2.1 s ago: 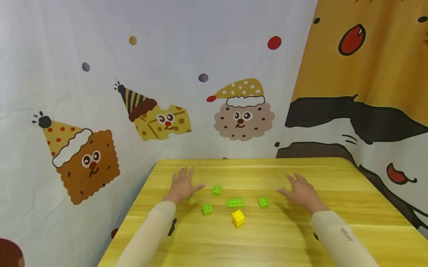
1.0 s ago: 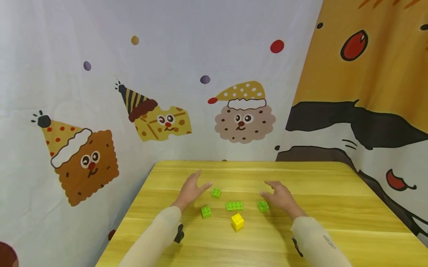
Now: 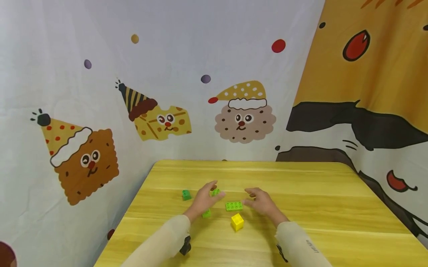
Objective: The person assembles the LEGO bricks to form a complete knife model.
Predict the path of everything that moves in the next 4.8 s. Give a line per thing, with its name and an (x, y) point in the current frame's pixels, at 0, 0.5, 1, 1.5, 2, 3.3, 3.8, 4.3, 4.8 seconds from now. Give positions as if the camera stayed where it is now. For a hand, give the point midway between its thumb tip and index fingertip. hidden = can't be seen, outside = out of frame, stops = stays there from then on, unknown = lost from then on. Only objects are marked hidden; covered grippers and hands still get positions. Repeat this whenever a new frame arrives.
yellow square brick: (237, 222) (237, 222) (237, 222) (237, 222) (238, 221) (239, 215) stops
long lime green brick: (234, 206) (234, 206) (234, 206) (234, 206) (234, 206) (237, 200) (241, 196) (244, 200) (242, 204)
left hand: (222, 188) (228, 196) (230, 205) (235, 213) (238, 221) (239, 218) stops
right hand: (245, 196) (239, 201) (239, 204) (239, 206) (239, 206) (241, 203) (247, 198) (250, 201) (247, 207)

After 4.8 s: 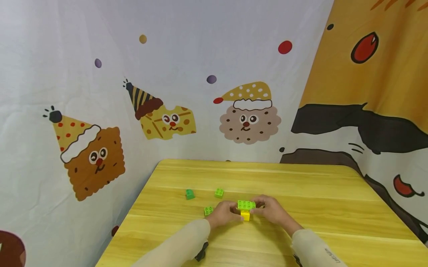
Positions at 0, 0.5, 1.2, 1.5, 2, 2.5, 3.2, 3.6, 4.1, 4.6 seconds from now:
left hand: (243, 218) (245, 217) (245, 217) (244, 209) stops

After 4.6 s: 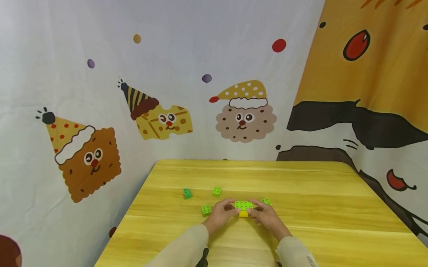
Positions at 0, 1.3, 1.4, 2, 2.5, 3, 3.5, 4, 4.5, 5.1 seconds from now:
small lime green square brick: (265, 202) (265, 202) (265, 202) (265, 202) (265, 202) (266, 202) (266, 202) (261, 197) (259, 194) (254, 193)
right hand: (249, 206) (271, 197) (272, 198) (271, 203) (269, 205) (269, 205) (269, 204) (263, 199) (262, 196) (255, 195)

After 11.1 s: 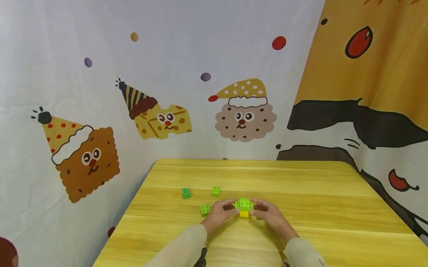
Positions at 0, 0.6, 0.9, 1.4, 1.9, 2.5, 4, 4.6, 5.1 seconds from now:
left hand: (240, 207) (240, 206) (240, 204) (234, 196) (219, 194) (204, 200) (206, 212) stops

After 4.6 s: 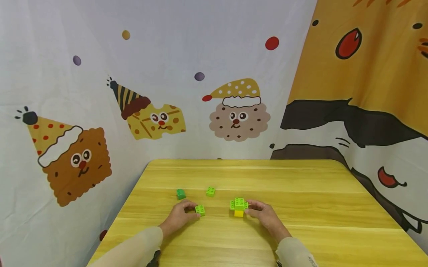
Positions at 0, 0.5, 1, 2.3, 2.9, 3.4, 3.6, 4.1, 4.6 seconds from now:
small lime green square brick: (200, 210) (199, 208) (205, 199) (232, 190) (238, 195) stops
left hand: (200, 212) (200, 210) (205, 200) (233, 192) (239, 197) (241, 199) stops

